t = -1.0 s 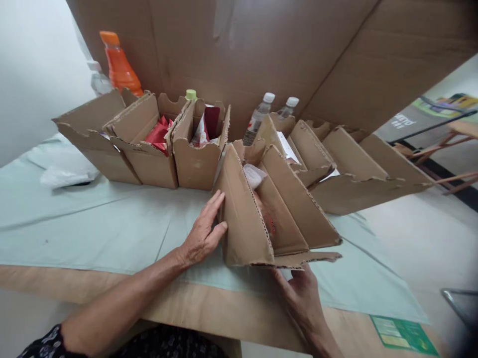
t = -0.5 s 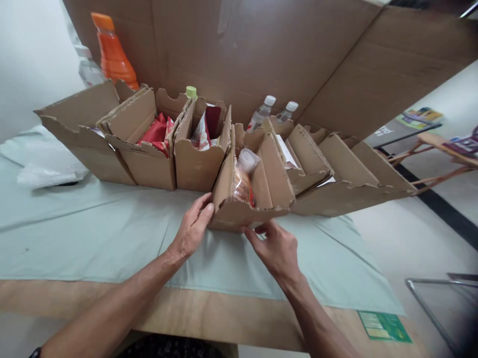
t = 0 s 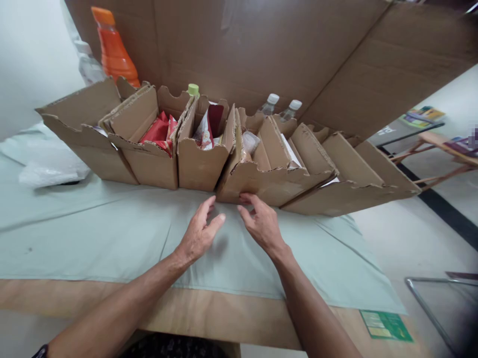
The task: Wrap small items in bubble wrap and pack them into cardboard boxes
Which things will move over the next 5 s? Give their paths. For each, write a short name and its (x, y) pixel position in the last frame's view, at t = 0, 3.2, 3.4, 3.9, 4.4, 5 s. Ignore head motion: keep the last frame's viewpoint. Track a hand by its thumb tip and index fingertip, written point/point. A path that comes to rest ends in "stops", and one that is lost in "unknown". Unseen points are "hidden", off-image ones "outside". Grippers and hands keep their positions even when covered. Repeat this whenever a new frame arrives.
cardboard box with orange snack pack: (252, 164) (254, 135) stops
cardboard box with maroon and white packet: (205, 149) (282, 214) (273, 209) stops
bubble wrap sheet: (52, 169) (52, 169) (52, 169) (50, 156) (129, 252) (200, 300)
left hand: (222, 214)/(215, 197) (204, 235)/(200, 209) (139, 249)/(146, 234) (41, 154)/(39, 148) (80, 254)/(94, 253) (109, 276)/(134, 262)
right hand: (239, 208)/(237, 198) (314, 254)/(292, 237) (293, 276)/(291, 261) unknown

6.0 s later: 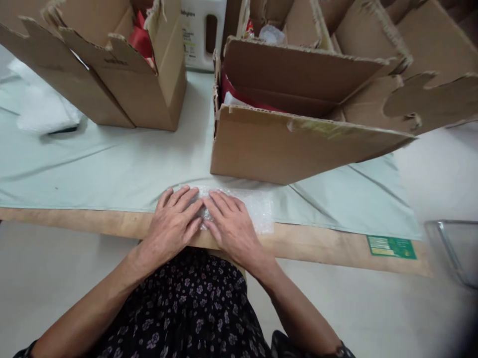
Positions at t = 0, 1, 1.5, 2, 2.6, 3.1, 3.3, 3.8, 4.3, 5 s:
bubble wrap sheet: (220, 209) (212, 225) (188, 203) (178, 191) (177, 198) (174, 195) (176, 203) (179, 199) (176, 216) (271, 246)
left hand: (198, 217)/(210, 203) (168, 190)/(172, 183) (191, 249)/(193, 218) (181, 212)/(185, 195) (172, 224)/(181, 215) (175, 214)/(174, 198) (170, 217)/(175, 208) (174, 192)/(176, 186) (183, 221)/(189, 211) (241, 245)/(273, 233)
right hand: (210, 217)/(201, 198) (249, 229)/(247, 212) (215, 231)/(209, 220) (219, 231)/(207, 222) (203, 214)/(191, 214) (203, 210)/(195, 207) (200, 213)/(192, 211) (200, 211)/(196, 201) (202, 229)/(195, 216) (290, 242)/(286, 238)

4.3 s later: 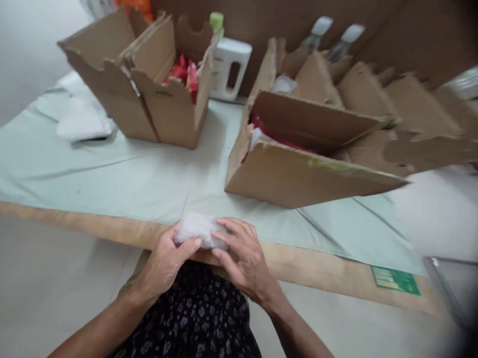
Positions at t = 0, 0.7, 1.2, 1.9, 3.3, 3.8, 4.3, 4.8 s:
bubble wrap sheet: (200, 232) (234, 259) (314, 141) (276, 155) (267, 150) (336, 94) (292, 219) (366, 122)
left hand: (200, 237)/(203, 227) (264, 265)/(297, 256) (315, 167)/(308, 144) (294, 158)/(318, 122) (276, 168)/(306, 132) (290, 177)/(307, 111) (316, 213)/(350, 221) (274, 175)/(285, 100)
right hand: (219, 246)/(213, 232) (308, 266)/(305, 262) (400, 121)/(392, 122) (352, 130)/(330, 135) (311, 152)/(295, 153) (461, 97)/(435, 111) unknown

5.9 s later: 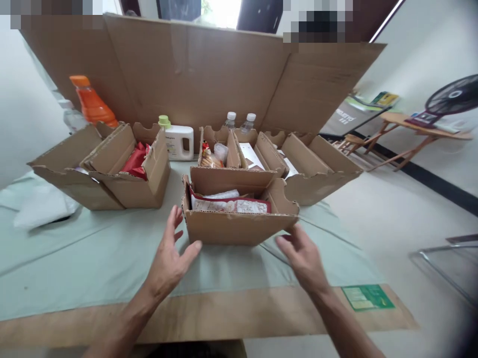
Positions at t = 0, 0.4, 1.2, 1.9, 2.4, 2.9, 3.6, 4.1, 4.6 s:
cardboard box with maroon and white packet: (234, 211) (182, 240) (153, 239) (145, 222) (161, 199) (176, 170) (164, 160) stops
cardboard box with red snack bags: (133, 169) (133, 169) (133, 169) (133, 169) (133, 169) (133, 169) (133, 169) (101, 228) (164, 250)
left hand: (197, 237)/(177, 205) (152, 275)/(140, 251) (148, 325)/(114, 288) (169, 322)/(141, 286) (180, 279)/(164, 242) (195, 224)/(188, 195) (119, 274)/(121, 258) (81, 276)/(65, 258) (123, 291)/(103, 260)
right hand: (278, 230)/(278, 219) (221, 275)/(230, 235) (199, 229)/(205, 202) (183, 211)/(185, 189) (195, 214)/(193, 205) (199, 213)/(197, 207) (138, 202)/(134, 171) (140, 260)/(130, 261) (204, 300)/(211, 264)

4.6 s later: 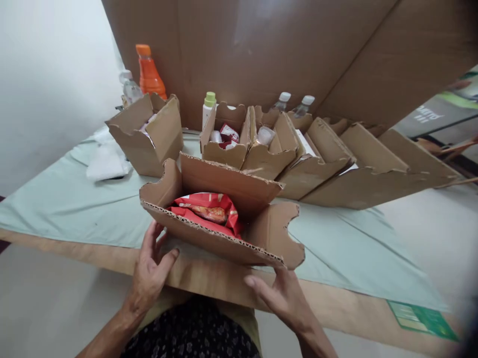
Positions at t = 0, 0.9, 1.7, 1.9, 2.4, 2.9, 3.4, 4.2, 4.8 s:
cardboard box with red snack bags: (217, 219) (240, 183) stops
bubble wrap sheet: (108, 164) (112, 159) (179, 250) (211, 294) (235, 260) (237, 250) (232, 252) (235, 251) (200, 263)
left hand: (173, 247)/(157, 218) (116, 175)/(115, 168) unknown
right hand: (248, 272)/(252, 243) (259, 241)/(264, 235) (247, 286)/(240, 252) (254, 282)/(234, 248) (263, 261)/(260, 252) (286, 254)/(292, 239) (249, 246)/(245, 252) (286, 256)/(283, 246) (241, 287)/(237, 262)

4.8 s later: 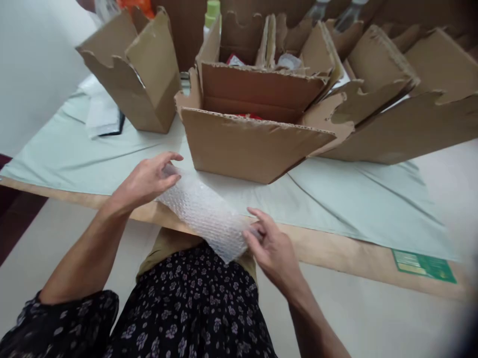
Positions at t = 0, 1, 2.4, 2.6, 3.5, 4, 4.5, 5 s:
cardboard box with red snack bags: (254, 124) (254, 124) (254, 124) (254, 124) (254, 124) (254, 124) (254, 124) (243, 169)
bubble wrap sheet: (205, 211) (169, 178) (169, 192) (171, 189) (303, 130) (290, 129) (284, 128) (284, 128)
left hand: (174, 177)/(179, 161) (165, 202)/(171, 190) (162, 195)/(163, 186) (151, 207)/(150, 193) (189, 177)/(182, 137) (207, 142)/(221, 119) (197, 153)/(160, 97) (187, 213)/(175, 179)
right hand: (246, 231)/(243, 211) (190, 216)/(181, 205) (181, 202)/(178, 194) (185, 193)/(179, 190) (326, 151)/(328, 130) (282, 127)/(288, 131) (380, 139)/(390, 116) (270, 199)/(276, 189)

